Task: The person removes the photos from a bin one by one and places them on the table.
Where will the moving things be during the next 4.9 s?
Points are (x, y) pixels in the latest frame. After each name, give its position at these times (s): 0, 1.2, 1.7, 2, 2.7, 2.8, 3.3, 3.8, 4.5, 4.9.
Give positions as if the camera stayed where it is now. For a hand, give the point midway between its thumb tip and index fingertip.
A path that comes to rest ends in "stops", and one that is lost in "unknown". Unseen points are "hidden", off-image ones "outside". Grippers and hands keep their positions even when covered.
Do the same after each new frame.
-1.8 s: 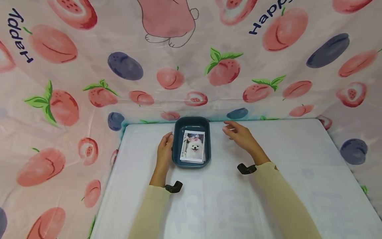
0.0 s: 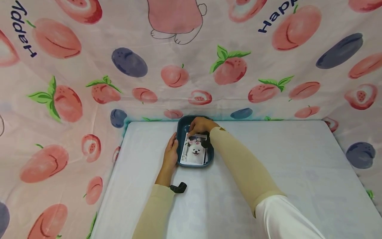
white dog photo: (194, 149) (196, 146) (208, 139) (217, 138) (230, 137) (231, 137) (230, 142) (227, 145) stops
right hand: (190, 133) (193, 130) (206, 123) (216, 121) (229, 121) (230, 121) (224, 127) (219, 130) (221, 128) (220, 123)

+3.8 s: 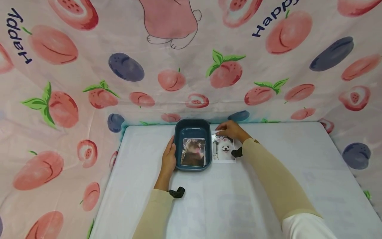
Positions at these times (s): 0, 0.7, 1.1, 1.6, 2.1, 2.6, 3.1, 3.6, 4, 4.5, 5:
right hand: (216, 132) (218, 130) (218, 126) (204, 125) (192, 129) (186, 137) (185, 140) (187, 143) (188, 142) (189, 142) (193, 135)

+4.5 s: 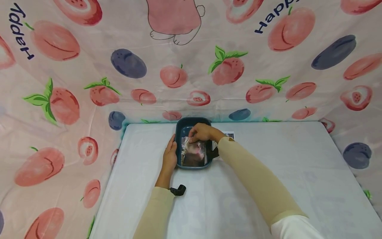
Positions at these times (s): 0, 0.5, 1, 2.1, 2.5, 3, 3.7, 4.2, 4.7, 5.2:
brown monkey photo: (193, 151) (196, 146) (213, 139) (246, 142) (248, 145) stops
right hand: (190, 141) (194, 133) (211, 125) (243, 129) (244, 133) (244, 132) (244, 133) (245, 133) (233, 127) (207, 126)

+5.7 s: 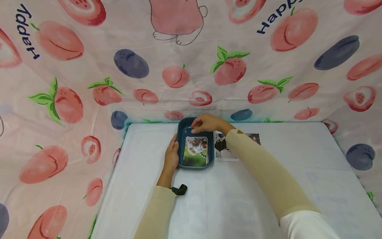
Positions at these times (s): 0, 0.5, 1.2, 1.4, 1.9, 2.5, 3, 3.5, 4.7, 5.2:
tiger cub photo with green background: (196, 151) (196, 151) (195, 152) (195, 152) (194, 152) (195, 151) (205, 147) (227, 153) (232, 174) (229, 176)
right hand: (193, 129) (188, 137) (189, 141) (189, 141) (191, 141) (193, 139) (204, 134) (226, 139) (231, 159) (227, 162)

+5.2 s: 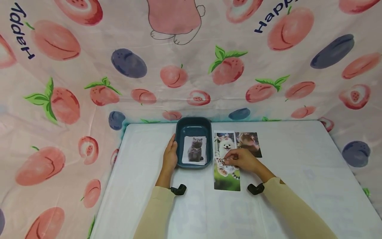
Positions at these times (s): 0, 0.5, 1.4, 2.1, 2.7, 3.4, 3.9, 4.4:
right hand: (225, 161) (226, 161) (225, 158) (204, 137) (189, 135) (188, 138) stops

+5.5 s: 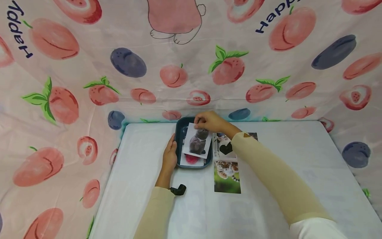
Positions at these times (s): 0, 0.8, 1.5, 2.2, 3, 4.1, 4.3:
gray cat photo: (197, 141) (224, 149) (252, 169) (254, 176) stops
right hand: (195, 126) (223, 132) (247, 153) (247, 161) (248, 160) (222, 136) (209, 132)

